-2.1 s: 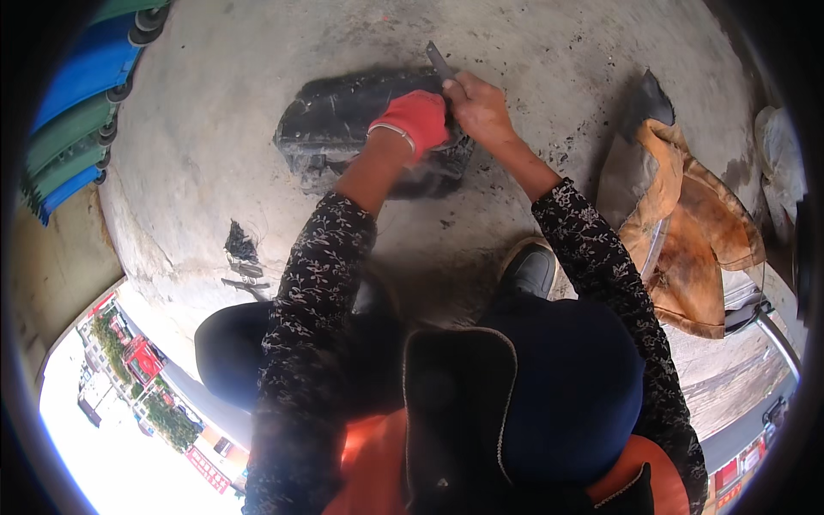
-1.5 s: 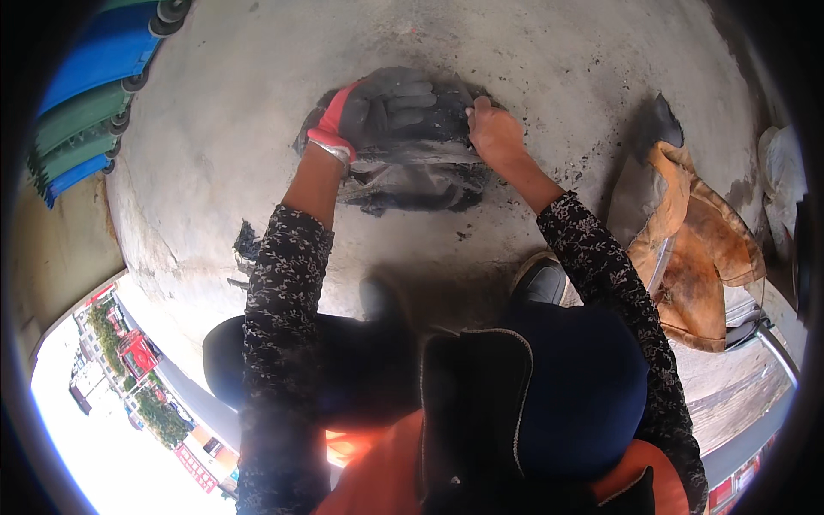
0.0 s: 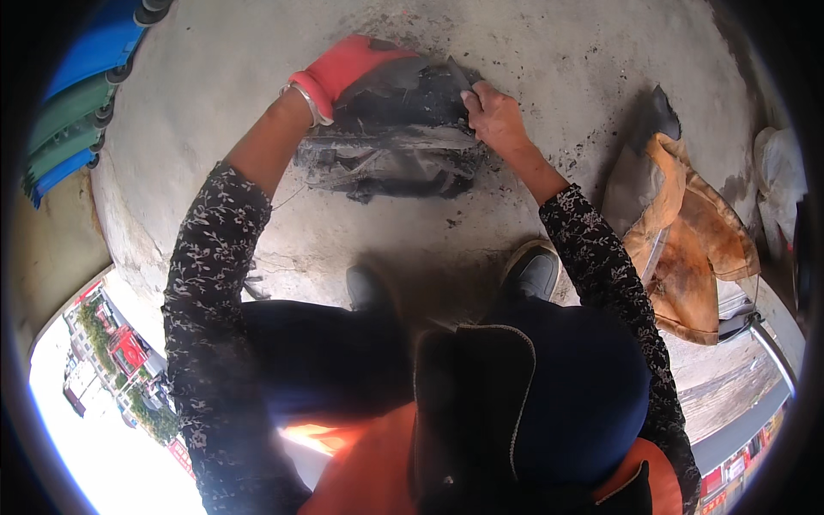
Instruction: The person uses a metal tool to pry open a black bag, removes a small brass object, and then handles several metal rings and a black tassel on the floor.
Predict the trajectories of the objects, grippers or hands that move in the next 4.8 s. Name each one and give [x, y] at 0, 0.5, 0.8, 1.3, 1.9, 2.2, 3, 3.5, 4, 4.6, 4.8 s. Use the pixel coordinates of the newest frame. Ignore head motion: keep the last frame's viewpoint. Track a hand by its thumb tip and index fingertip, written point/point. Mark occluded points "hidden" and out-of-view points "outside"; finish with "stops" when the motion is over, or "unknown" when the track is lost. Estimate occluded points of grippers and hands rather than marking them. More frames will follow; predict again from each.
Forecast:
flat metal blade: [460, 79] [516, 95] stops
small brass fitting: hidden [494, 153] [501, 156] [541, 102] [545, 106] [553, 104] [544, 101] [542, 101] [568, 64] [555, 87] [555, 87]
left hand: [412, 65]/[410, 64] [341, 176]/[342, 166] [347, 162]/[347, 149] [344, 163]/[342, 143] [343, 165]/[343, 147] [345, 165]/[345, 145] [342, 166]/[343, 156] [346, 165]/[345, 144] [345, 167]/[344, 157] [343, 165]/[342, 152] [343, 163]/[343, 150]
right hand: [466, 93]/[476, 103] [519, 134]/[528, 124] [503, 156]/[508, 147] [576, 121]/[579, 116] [547, 108]/[550, 101] [557, 106]/[561, 100] [581, 93]/[578, 89] [544, 105]/[546, 95] [565, 79]/[574, 74] [579, 99]/[583, 93] [565, 91]/[566, 83]

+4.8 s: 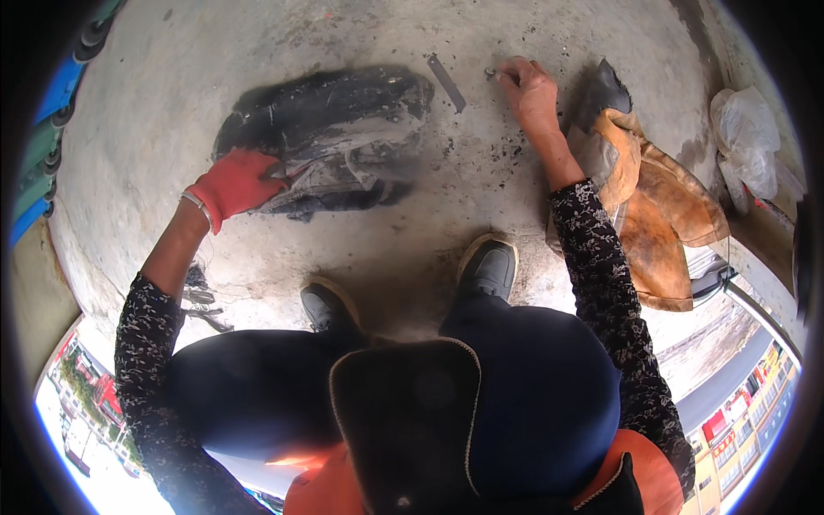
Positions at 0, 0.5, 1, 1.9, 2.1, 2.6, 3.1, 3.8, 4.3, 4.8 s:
worn black furry bag: [327, 138] [327, 138] [327, 138] [327, 138] [327, 141] [311, 117] [276, 49] [278, 53] [323, 90] [333, 81]
small brass fitting: [491, 73] [510, 45] [508, 75] stops
left hand: [276, 185]/[275, 171] [283, 187]/[277, 171] [282, 182]/[277, 167] [215, 166]/[195, 138] [253, 175]/[254, 116] [227, 101]/[233, 95] [231, 126]/[232, 95] [254, 140]/[257, 115] [284, 129]/[304, 129] [243, 81]/[271, 81]
right hand: [501, 76]/[502, 67] [510, 55]/[511, 42] [527, 77]/[526, 69] [518, 97]/[518, 89] [518, 86]/[518, 79] [472, 85]/[482, 77] [472, 86]/[479, 82] [457, 92]/[466, 84] [356, 75]/[367, 28] [344, 129]/[333, 92]

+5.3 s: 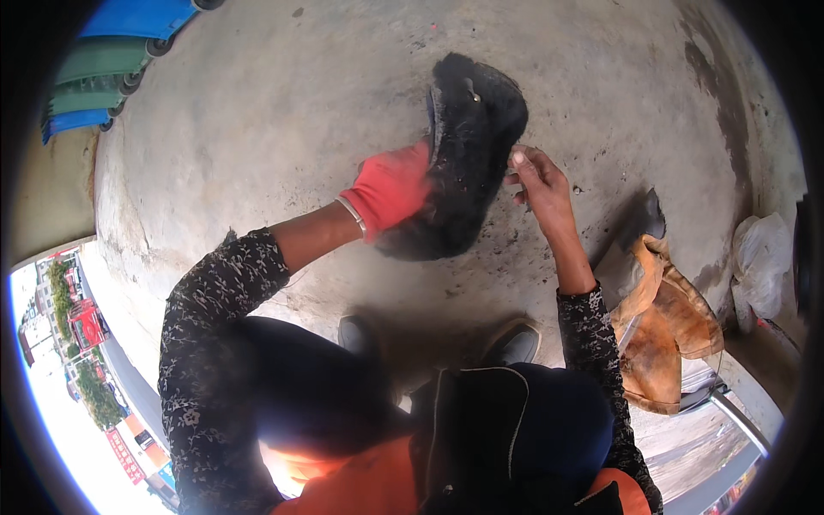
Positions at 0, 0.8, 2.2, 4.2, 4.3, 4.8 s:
worn black furry bag: [463, 154] [495, 168] [458, 162] [461, 172] stops
left hand: [429, 185]/[422, 152] [504, 297]/[532, 252] [396, 185]/[411, 168] [416, 188]/[423, 172] [413, 193]/[422, 176] [418, 172]/[428, 172]
right hand: [513, 157]/[515, 153] [547, 172]/[539, 170] [435, 204]/[449, 188] [457, 196]/[457, 191] [455, 195]/[455, 190] [448, 205]/[457, 184]

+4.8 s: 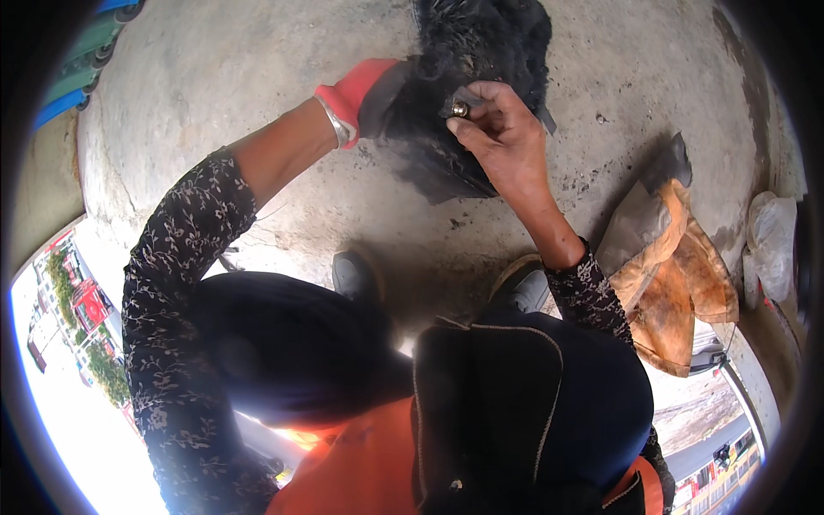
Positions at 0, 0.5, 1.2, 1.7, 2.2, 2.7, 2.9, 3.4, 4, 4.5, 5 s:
worn black furry bag: [470, 90] [471, 88] [473, 91] [482, 81] [462, 70] [449, 91] [470, 72] [474, 78] [486, 87] [492, 92] [491, 92]
flat metal blade: [548, 121] [548, 121] [544, 110] [552, 115] [506, 137] [496, 132] [492, 130] [481, 124] [504, 124] [507, 131] [497, 136]
left hand: [417, 86]/[429, 88] [415, 100]/[430, 88] [434, 79]/[397, 43] [399, 55]/[408, 54] [471, 107]/[424, 91] [517, 125]/[481, 83] [490, 131]/[455, 105] [431, 105]/[433, 98] [442, 107]/[447, 101] [450, 112]/[452, 108] [451, 110]/[455, 104]
right hand: [455, 120]/[467, 97] [463, 102]/[460, 93] [546, 122]/[561, 117] [549, 126]/[555, 123] [520, 155]/[518, 155] [515, 139]/[504, 127] [499, 140]/[489, 135] [497, 132]/[495, 143] [515, 133]/[518, 143] [515, 141]/[519, 150] [506, 149]/[513, 148]

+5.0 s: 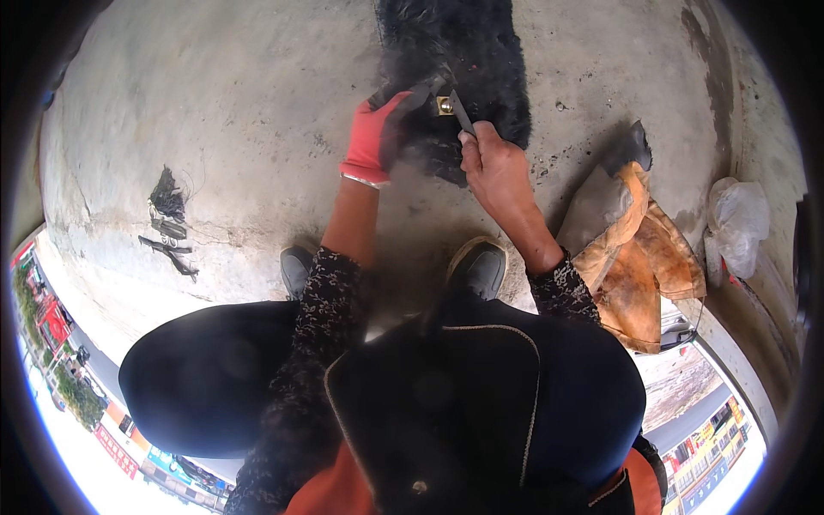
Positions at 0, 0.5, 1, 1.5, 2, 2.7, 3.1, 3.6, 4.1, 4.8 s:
worn black furry bag: [453, 77] [455, 77] [454, 75] [452, 75] [453, 74] [456, 78] [459, 78] [457, 79] [459, 79] [470, 79]
flat metal blade: [462, 115] [469, 114] [468, 110] [469, 105] [470, 105] [501, 120] [515, 112] [499, 113] [492, 116] [494, 119]
left hand: [412, 95]/[416, 90] [412, 91]/[418, 87] [421, 106]/[422, 101] [421, 111]/[424, 104] [421, 129]/[434, 110] [427, 125]/[438, 108] [434, 115]/[444, 99] [421, 94]/[439, 84] [435, 115]/[442, 98] [447, 89]/[452, 83]
right hand: [468, 132]/[475, 131] [477, 129]/[485, 138] [473, 129]/[482, 140] [471, 121]/[480, 135] [472, 121]/[478, 132] [510, 119]/[484, 126] [511, 125]/[494, 118] [502, 129]/[498, 100] [494, 121]/[486, 123] [497, 136]/[503, 144]

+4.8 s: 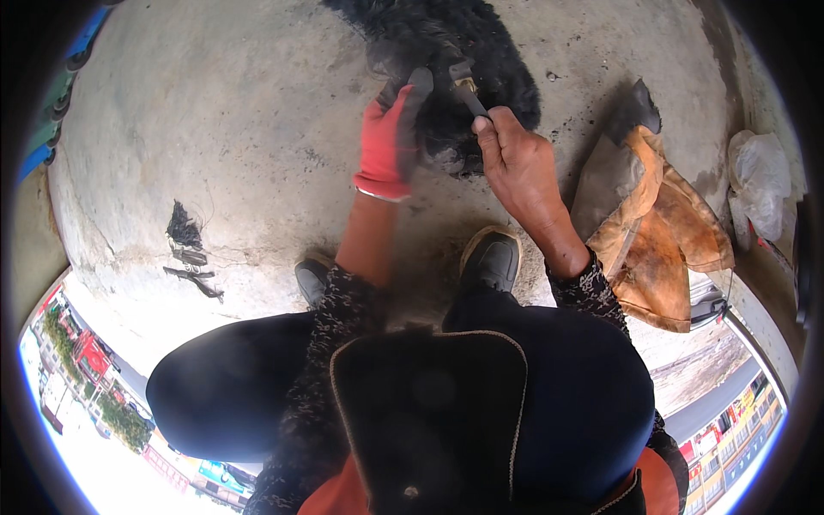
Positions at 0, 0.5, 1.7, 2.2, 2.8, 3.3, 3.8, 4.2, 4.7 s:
worn black furry bag: [440, 67] [437, 62] [436, 69] [441, 67] [424, 69] [412, 65] [433, 43] [459, 53] [469, 39]
flat metal blade: [474, 104] [489, 94] [473, 117] [480, 111] [475, 114] [460, 124] [546, 60] [566, 50] [586, 41]
left hand: [417, 83]/[423, 75] [437, 96]/[432, 85] [448, 127]/[445, 115] [440, 143]/[443, 122] [437, 141]/[442, 125] [432, 131]/[431, 117] [531, 115]/[471, 58] [605, 165]/[588, 102] [576, 136]/[553, 72]
right hand: [479, 122]/[489, 129] [497, 112]/[498, 124] [472, 120]/[472, 141] [474, 106]/[476, 125] [471, 122]/[471, 140] [463, 130]/[462, 152] [551, 80]/[530, 94] [565, 102]/[544, 102] [562, 60]/[567, 59]

